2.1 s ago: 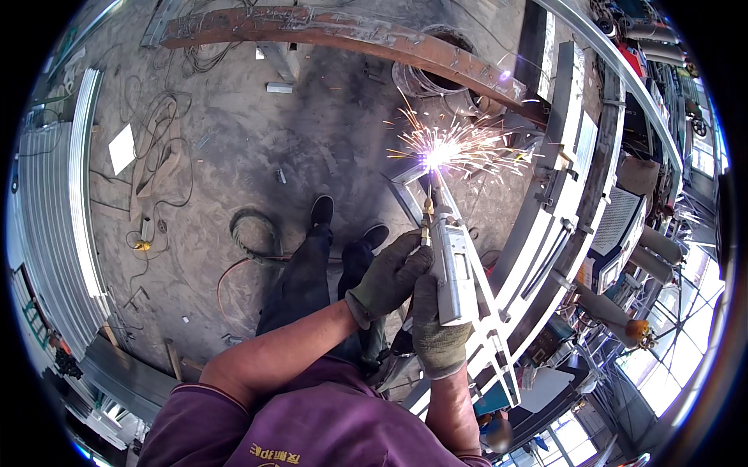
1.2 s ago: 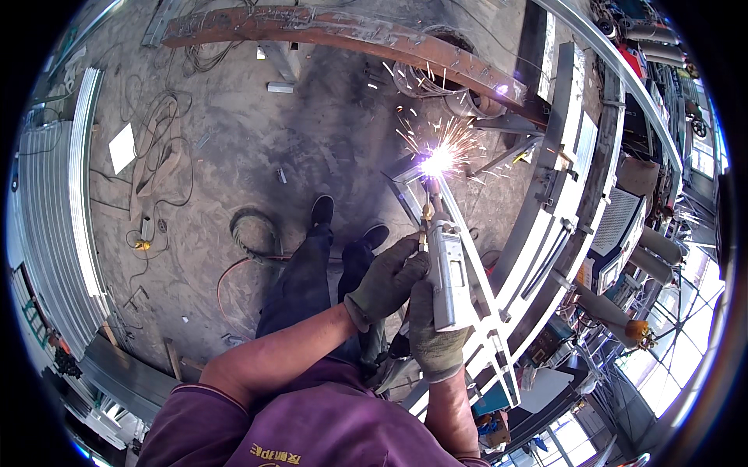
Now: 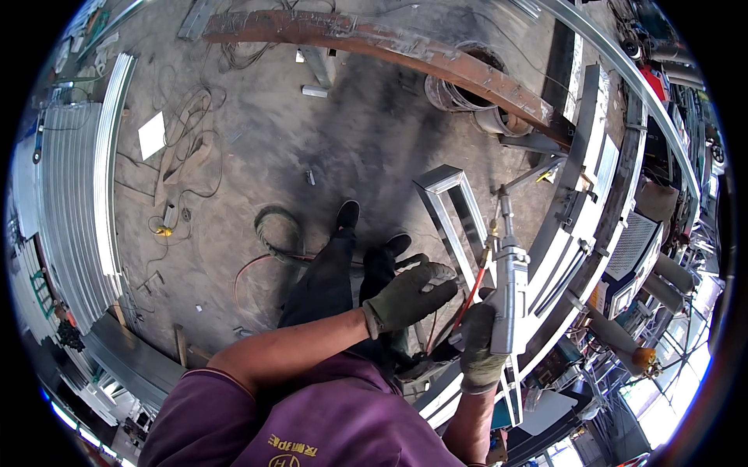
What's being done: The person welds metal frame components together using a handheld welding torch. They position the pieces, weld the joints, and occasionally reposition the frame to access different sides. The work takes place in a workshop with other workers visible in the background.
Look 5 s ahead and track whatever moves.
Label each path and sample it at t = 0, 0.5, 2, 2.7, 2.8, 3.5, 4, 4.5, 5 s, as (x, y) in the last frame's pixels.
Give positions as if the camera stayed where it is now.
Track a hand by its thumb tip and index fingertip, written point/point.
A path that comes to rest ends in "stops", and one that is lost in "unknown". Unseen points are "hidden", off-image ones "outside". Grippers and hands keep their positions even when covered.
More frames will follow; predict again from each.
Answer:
silver handheld welding torch: (508, 290) (527, 304) (452, 368) (375, 273) (368, 277) (371, 269) (379, 274) (387, 280) (387, 279)
narrow rectangular steel tube frame: (493, 306) (506, 321) (539, 342) (506, 330) (504, 327) (505, 332) (510, 335) stops
left hand: (452, 285)/(453, 279) (448, 282)/(462, 262) (512, 271)/(515, 261) (484, 269)/(493, 248) (484, 270)/(493, 249) (476, 282)/(483, 261) stops
right hand: (482, 312)/(483, 294) (495, 324)/(498, 314) (440, 352)/(438, 348) (360, 242)/(368, 250) (357, 244)/(363, 252) (360, 235)/(365, 242) (365, 238)/(372, 248) (371, 246)/(384, 258) (370, 246)/(386, 259)

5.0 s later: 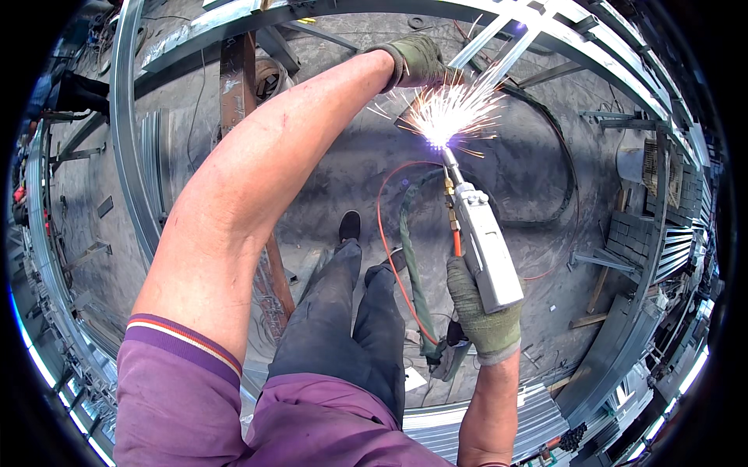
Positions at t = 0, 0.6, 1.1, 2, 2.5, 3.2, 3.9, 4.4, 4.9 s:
silver handheld welding torch: (485, 242) (484, 246) (476, 255) (480, 255) stops
right hand: (454, 272)/(464, 249) (452, 277)/(463, 256) (448, 282)/(457, 270) (446, 280)/(452, 271) (445, 281)/(455, 267) (447, 281)/(457, 266) (448, 283)/(457, 271) stops

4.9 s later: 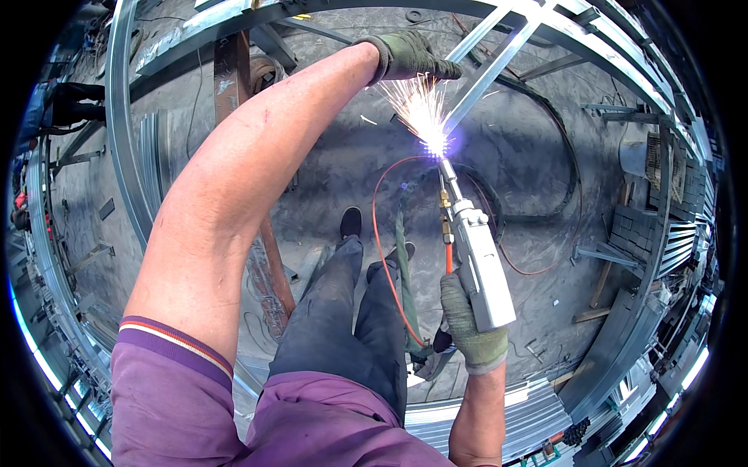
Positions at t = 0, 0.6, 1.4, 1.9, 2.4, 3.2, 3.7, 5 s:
left hand: (462, 85)/(426, 78) (464, 85)/(426, 74) (463, 83)/(426, 75) (460, 83)/(425, 76) (464, 80)/(425, 78) (463, 81)/(424, 77) (472, 81)/(432, 75) (390, 238)/(396, 223)

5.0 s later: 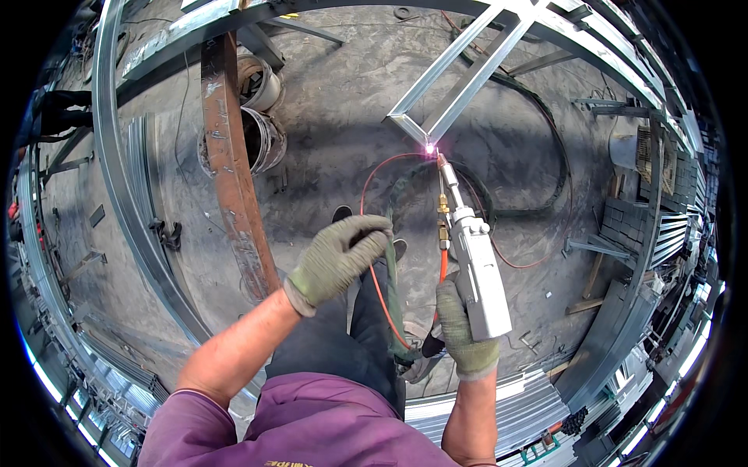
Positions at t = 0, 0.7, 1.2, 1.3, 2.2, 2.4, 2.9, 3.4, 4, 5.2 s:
left hand: (381, 241)/(386, 225) (423, 272)/(430, 231) (423, 274)/(429, 231) (423, 275)/(429, 233) (419, 279)/(427, 241) (420, 284)/(429, 243) (421, 285)/(433, 245) (423, 283)/(430, 242) (423, 286)/(429, 246) (436, 345)/(431, 318)

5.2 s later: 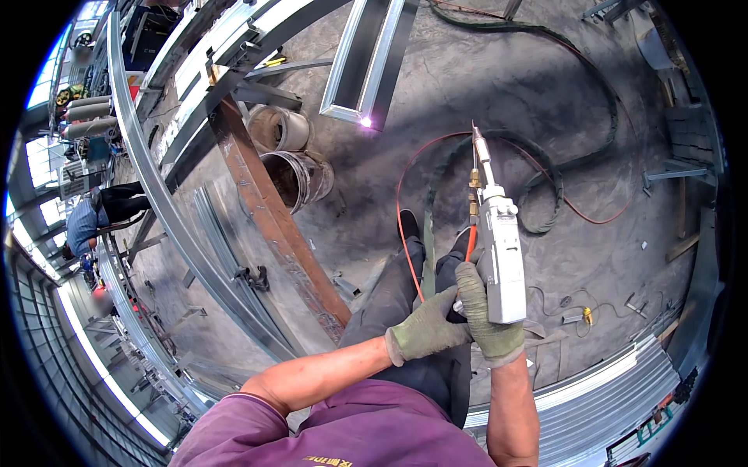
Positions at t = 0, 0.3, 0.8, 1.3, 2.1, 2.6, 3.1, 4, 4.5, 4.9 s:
silver handheld welding torch: (503, 248) (503, 248) (299, 236) (240, 218) (243, 197) (221, 116) (302, 9) (337, 12) stops
metal-handled hammer: hidden hidden hidden outside outside outside (468, 127) (411, 169) (397, 190) (394, 182)
left hand: (480, 333)/(478, 303) (479, 325)/(476, 297) (390, 295)/(388, 294) (303, 245)/(309, 252) (272, 209)/(276, 208) (257, 152)/(261, 154) (336, 43)/(320, 51) (366, 52)/(346, 45) stops
right hand: (461, 277)/(471, 260) (460, 287)/(477, 269) (510, 282)/(517, 258) (442, 69)/(437, 44) outside outside (505, 181)/(508, 169) (438, 189)/(447, 177) (431, 209)/(435, 200) (424, 204)/(430, 193)

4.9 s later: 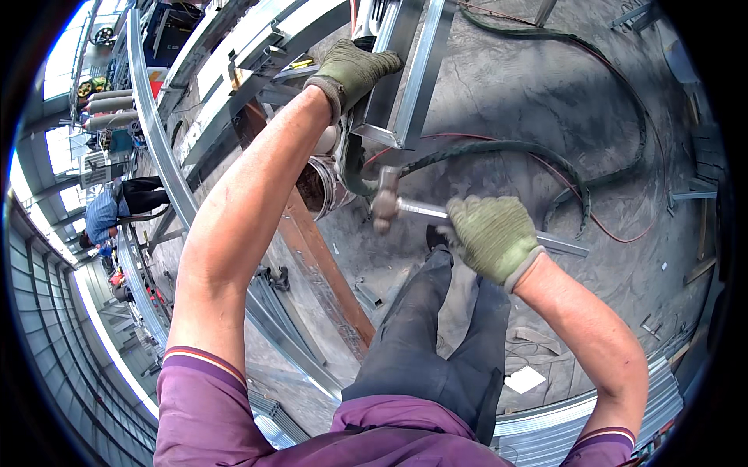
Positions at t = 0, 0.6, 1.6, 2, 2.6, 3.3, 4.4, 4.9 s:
silver handheld welding torch: (370, 16) (365, 16) (372, 16) (398, 4) outside (393, 9) (330, 232) (340, 228)
narrow rectangular steel tube frame: (421, 18) (418, 22) (426, 12) outside outside outside outside outside
metal-handled hammer: (427, 210) (450, 186) (446, 191) (451, 200) (390, 186) (408, 224) (287, 7) (266, 6)
left hand: (399, 62)/(380, 52) (398, 61)/(381, 57) (407, 62)/(385, 58) (424, 58)/(400, 56) (439, 49)/(429, 43) (415, 52)/(407, 58) (351, 278)/(352, 271) (356, 281)/(358, 272)
right hand: (455, 229)/(462, 218) (470, 210)/(473, 205) (470, 212)/(480, 201) (475, 225)/(494, 219) (435, 217)/(451, 201) (439, 248)/(457, 256) (304, 13)/(312, 2) (299, 4)/outside

